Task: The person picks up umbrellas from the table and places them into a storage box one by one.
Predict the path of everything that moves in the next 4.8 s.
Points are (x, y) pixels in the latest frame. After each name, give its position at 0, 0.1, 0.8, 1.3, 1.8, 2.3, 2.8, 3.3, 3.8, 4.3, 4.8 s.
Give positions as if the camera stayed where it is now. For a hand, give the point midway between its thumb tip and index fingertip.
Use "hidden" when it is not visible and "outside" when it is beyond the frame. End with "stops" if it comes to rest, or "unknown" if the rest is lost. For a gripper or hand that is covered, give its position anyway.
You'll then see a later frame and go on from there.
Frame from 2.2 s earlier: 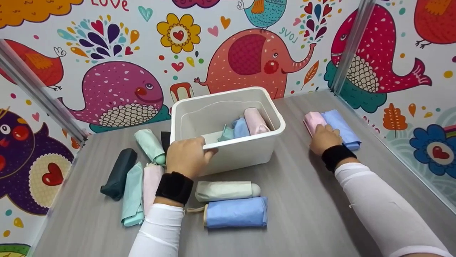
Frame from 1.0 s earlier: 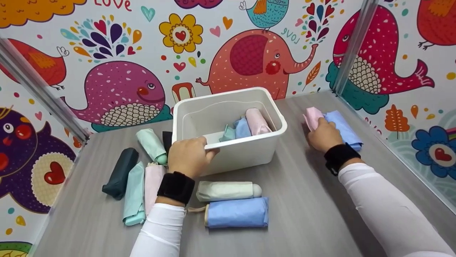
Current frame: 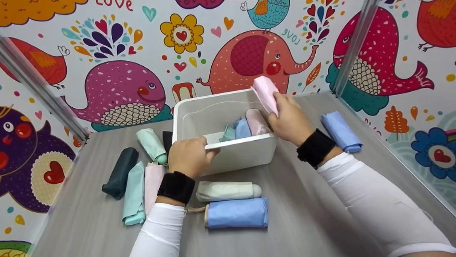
pink folded umbrella: (269, 97) (266, 97) (253, 105) (254, 110) (256, 112) (256, 112) (254, 112) (226, 138) stops
right hand: (272, 105) (269, 105) (254, 110) (253, 116) (254, 117) (254, 117) (251, 119) (249, 122) (250, 124) (271, 101) (322, 109)

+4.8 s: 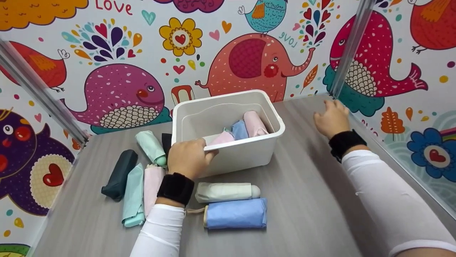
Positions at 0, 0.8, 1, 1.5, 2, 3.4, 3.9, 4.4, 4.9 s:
light blue folded umbrella: (337, 132) (336, 130) (335, 131) (334, 131) (315, 110) (247, 102) (239, 106) stops
right hand: (319, 110) (332, 136) (334, 136) (332, 135) (317, 113) (250, 106) (245, 111) stops

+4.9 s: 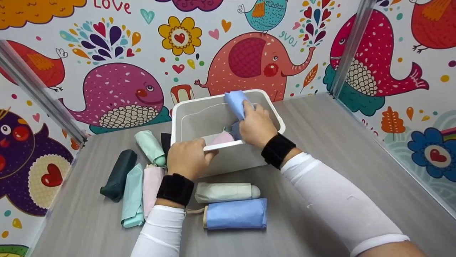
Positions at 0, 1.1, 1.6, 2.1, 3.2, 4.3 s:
light blue folded umbrella: (239, 109) (239, 115) (239, 116) (239, 117) (234, 131) (231, 131)
right hand: (244, 113) (243, 118) (243, 120) (243, 122) (238, 138) (231, 127)

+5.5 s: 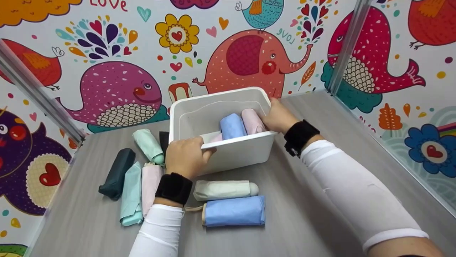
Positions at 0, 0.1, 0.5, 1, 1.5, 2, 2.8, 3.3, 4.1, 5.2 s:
blue folded umbrella with beige handle: (234, 211) (234, 211) (234, 211) (234, 211) (235, 211) (236, 212) (226, 165) (198, 113) (195, 111) (198, 120)
left hand: (207, 154) (207, 154) (208, 151) (230, 194) (233, 217) (233, 217) (217, 173) (195, 119) (195, 112) (199, 121)

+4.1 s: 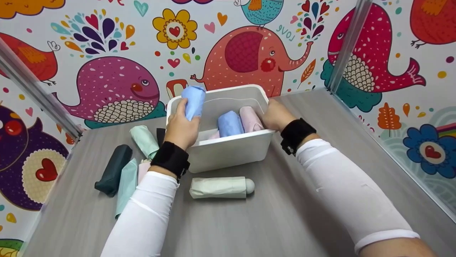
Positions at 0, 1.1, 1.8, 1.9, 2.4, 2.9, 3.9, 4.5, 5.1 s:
blue folded umbrella with beige handle: (191, 109) (194, 118) (201, 131) (198, 135) stops
left hand: (192, 109) (196, 118) (200, 118) (201, 118) (207, 139) (215, 172) (214, 192) stops

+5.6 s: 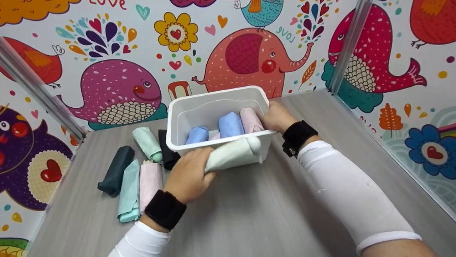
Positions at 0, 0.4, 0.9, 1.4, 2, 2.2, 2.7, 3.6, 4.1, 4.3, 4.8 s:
pale cream-green folded umbrella: (226, 156) (214, 119) (200, 104) (202, 113) (203, 119) (203, 120) (212, 130) (207, 128) stops
left hand: (217, 166) (209, 131) (196, 115) (199, 115) (208, 121) (209, 122) (208, 127) (214, 133) (209, 124) (197, 124) (163, 135)

